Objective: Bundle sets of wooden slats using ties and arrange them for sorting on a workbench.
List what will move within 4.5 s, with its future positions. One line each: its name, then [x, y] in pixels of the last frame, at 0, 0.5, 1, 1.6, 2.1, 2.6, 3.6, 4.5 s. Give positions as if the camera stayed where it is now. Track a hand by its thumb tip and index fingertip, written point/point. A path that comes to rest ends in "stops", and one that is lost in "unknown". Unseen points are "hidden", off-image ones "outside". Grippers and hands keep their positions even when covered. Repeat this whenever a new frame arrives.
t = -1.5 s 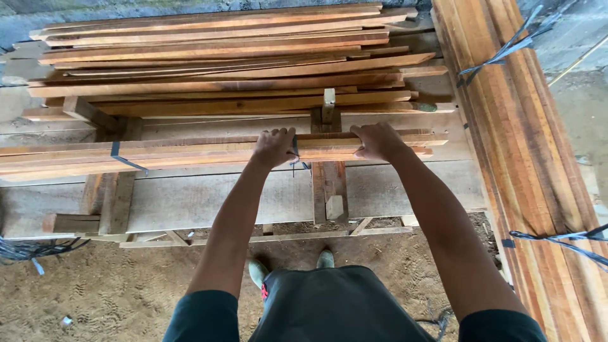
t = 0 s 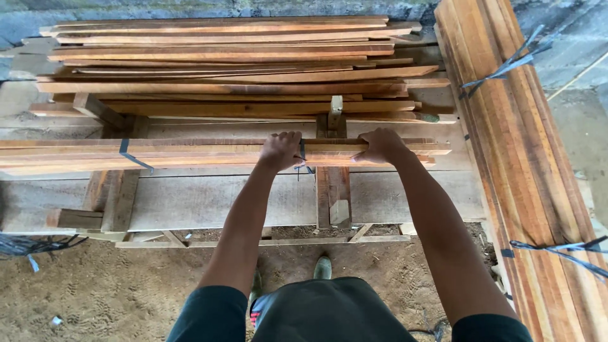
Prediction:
left hand: [297, 164]/[295, 141] [297, 165]/[294, 141] [281, 161]/[279, 136] [184, 170]/[170, 142] stops
right hand: [354, 162]/[359, 145] [352, 163]/[359, 145] [347, 163]/[357, 144] [256, 170]/[264, 146] [242, 168]/[254, 148] [241, 168]/[253, 149] [243, 168]/[255, 150] [225, 169]/[241, 147]

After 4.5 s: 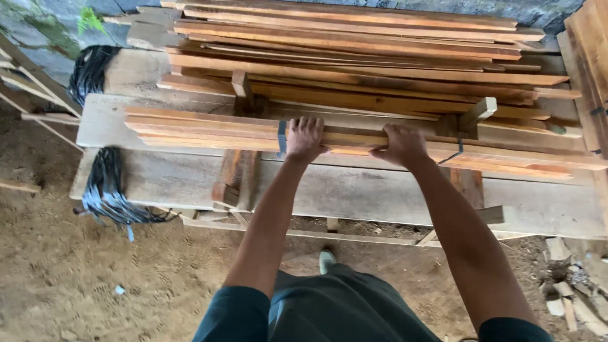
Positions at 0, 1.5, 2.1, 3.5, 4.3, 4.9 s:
left hand: [323, 153]/[319, 125] [212, 142]/[212, 115] [215, 139]/[215, 112] [196, 140]/[204, 113] [176, 153]/[174, 123] [173, 152]/[170, 124]
right hand: [372, 155]/[386, 136] [283, 146]/[297, 125] [282, 145]/[297, 123] [242, 149]/[250, 123] [231, 144]/[234, 126] [228, 148]/[232, 126]

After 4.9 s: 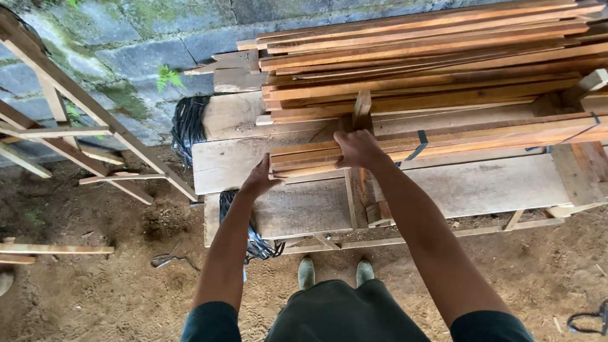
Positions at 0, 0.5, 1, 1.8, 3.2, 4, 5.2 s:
tied bundle of wooden slats: [505, 136] [500, 135] [504, 131] [504, 140] [492, 136] [475, 143] [477, 148]
left hand: [279, 181]/[267, 154] [288, 174]/[275, 154] [291, 167]/[290, 140] [322, 169]/[308, 146] [362, 162]/[350, 133] [416, 160]/[404, 137] [421, 165]/[403, 146]
right hand: [341, 166]/[342, 144] [338, 167]/[341, 142] [339, 165]/[344, 143] [424, 158]/[432, 132] [424, 156]/[424, 135] [529, 147]/[532, 129] [528, 155]/[533, 138]

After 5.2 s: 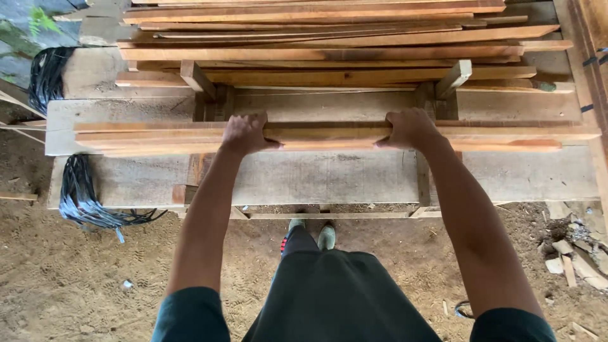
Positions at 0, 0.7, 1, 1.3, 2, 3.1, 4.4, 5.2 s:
tied bundle of wooden slats: [333, 136] [326, 138] [329, 129] [329, 126] [327, 123] [326, 128] [341, 114] [343, 113]
left hand: [278, 147]/[261, 125] [276, 140]/[264, 116] [285, 137]/[270, 113] [318, 158]/[319, 114] [259, 151]/[264, 111] [258, 142]/[270, 113] [278, 117]/[283, 104] [295, 125]/[297, 95]
right hand: [376, 148]/[391, 131] [366, 137]/[378, 111] [353, 131]/[370, 114] [332, 162]/[322, 113] [382, 148]/[383, 105] [386, 144]/[382, 108] [385, 122]/[389, 97] [372, 123]/[371, 96]

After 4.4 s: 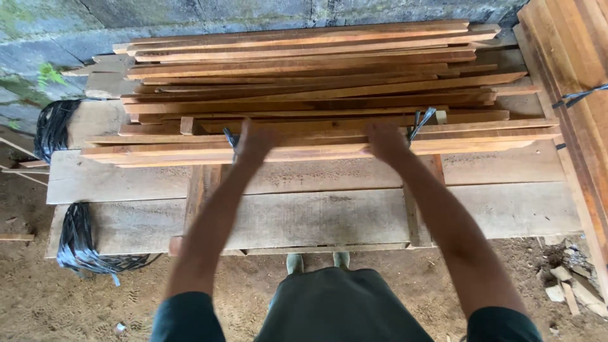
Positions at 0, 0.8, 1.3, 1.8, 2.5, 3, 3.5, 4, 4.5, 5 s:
tied bundle of wooden slats: [323, 144] [325, 144] [323, 144] [322, 145] [323, 148] [322, 180] [321, 170] [321, 171] [320, 168] [318, 167]
left hand: [264, 149]/[269, 136] [280, 156]/[281, 128] [274, 160]/[278, 121] [276, 160]/[271, 134] [277, 162]/[271, 138] [276, 193]/[269, 168] [275, 176]/[270, 149] [275, 176]/[268, 154] [280, 173]/[270, 152] [282, 173]/[275, 152]
right hand: [364, 151]/[368, 128] [352, 153]/[350, 128] [362, 155]/[360, 116] [362, 156]/[370, 135] [365, 160]/[375, 141] [364, 189]/[374, 169] [367, 176]/[370, 148] [359, 168]/[372, 151] [350, 158]/[366, 145] [345, 156]/[363, 145]

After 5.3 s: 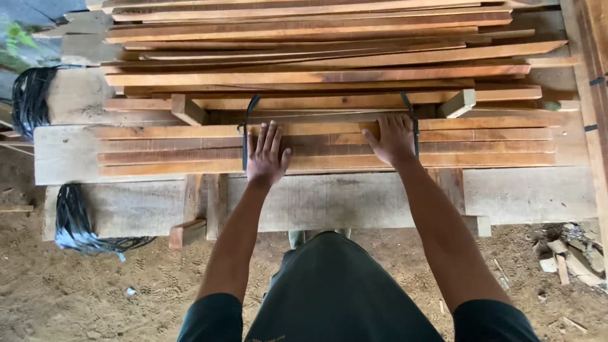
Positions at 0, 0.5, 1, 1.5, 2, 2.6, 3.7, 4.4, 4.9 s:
tied bundle of wooden slats: [329, 146] [331, 147] [330, 146] [335, 151] [364, 124] [473, 173] outside outside outside
left hand: [288, 151]/[281, 128] [291, 172]/[288, 173] [261, 162]/[265, 170] [258, 162]/[259, 167] [249, 124]/[252, 109] [351, 137]/[351, 123] outside/[578, 112] outside outside
right hand: [364, 134]/[380, 123] [361, 122]/[377, 127] [348, 123]/[373, 133] [365, 132]/[390, 144] [435, 107]/[480, 124] [562, 174]/[595, 212] outside outside outside

